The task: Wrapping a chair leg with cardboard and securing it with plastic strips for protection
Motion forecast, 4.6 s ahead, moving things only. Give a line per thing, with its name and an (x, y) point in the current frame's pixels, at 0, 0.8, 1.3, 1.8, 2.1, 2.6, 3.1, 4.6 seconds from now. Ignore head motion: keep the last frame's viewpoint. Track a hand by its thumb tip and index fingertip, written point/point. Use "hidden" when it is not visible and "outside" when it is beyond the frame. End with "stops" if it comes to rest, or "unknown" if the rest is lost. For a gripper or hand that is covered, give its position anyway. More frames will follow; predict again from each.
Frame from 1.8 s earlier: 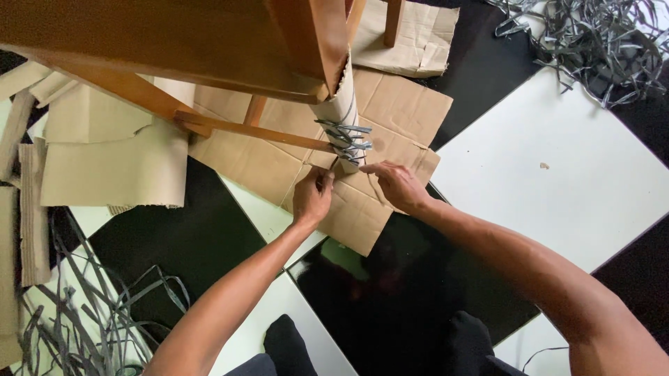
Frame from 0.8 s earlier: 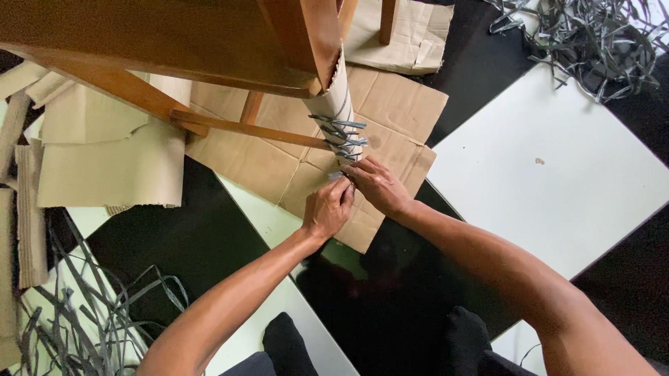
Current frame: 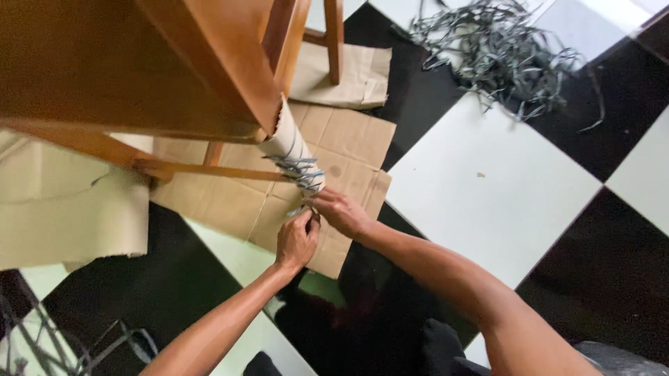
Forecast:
gray plastic tying strip: (308, 201) (310, 193) (312, 195) (313, 195) (311, 197) (316, 188) (315, 187) (328, 201)
left hand: (316, 219)/(317, 225) (308, 207)/(312, 201) (309, 203)/(307, 203) (313, 195)/(312, 198) (297, 192)/(302, 198) (291, 195)/(293, 197) (291, 193)/(293, 195) (333, 199)/(332, 201)
right hand: (312, 204)/(309, 208) (318, 206)/(320, 207) (318, 201)/(322, 201) (318, 204)/(321, 203) (324, 199)/(327, 199) (329, 191)/(331, 186) (334, 188)/(333, 188) (334, 205)/(343, 195)

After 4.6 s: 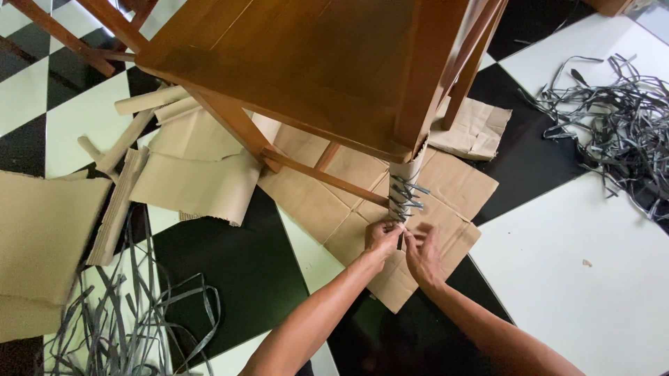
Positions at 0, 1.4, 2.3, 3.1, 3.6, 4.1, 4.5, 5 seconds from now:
gray plastic tying strip: (400, 228) (400, 212) (402, 206) (403, 205) (405, 209) (406, 219) (407, 224) (407, 232)
left hand: (405, 227)/(402, 229) (393, 224)/(392, 220) (389, 222)/(390, 221) (390, 218)/(389, 215) (390, 216)/(390, 217) (395, 225)/(394, 230) (397, 224)/(396, 228) (337, 228)/(334, 221)
right hand: (406, 234)/(417, 226) (402, 218)/(403, 216) (400, 215)/(401, 218) (397, 215)/(396, 211) (407, 216)/(406, 215) (409, 233)/(407, 235) (407, 239)/(407, 241) (491, 213)/(493, 209)

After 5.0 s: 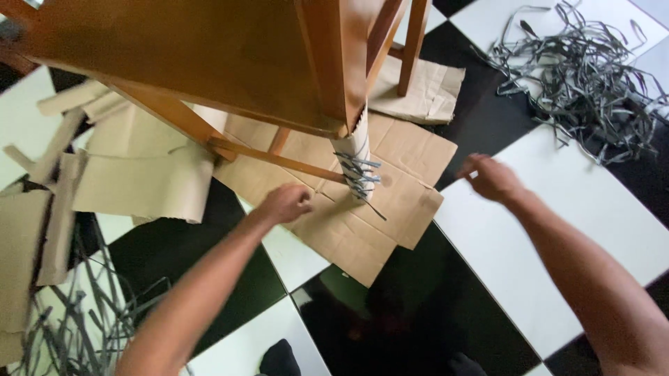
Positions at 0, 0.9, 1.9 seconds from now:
wooden chair: (230, 63) (287, 35) (294, 17)
left hand: (311, 209)/(308, 202) (262, 88)/(231, 77) (167, 26)/(185, 21)
right hand: (462, 177)/(464, 173) outside (428, 8)/(429, 21)

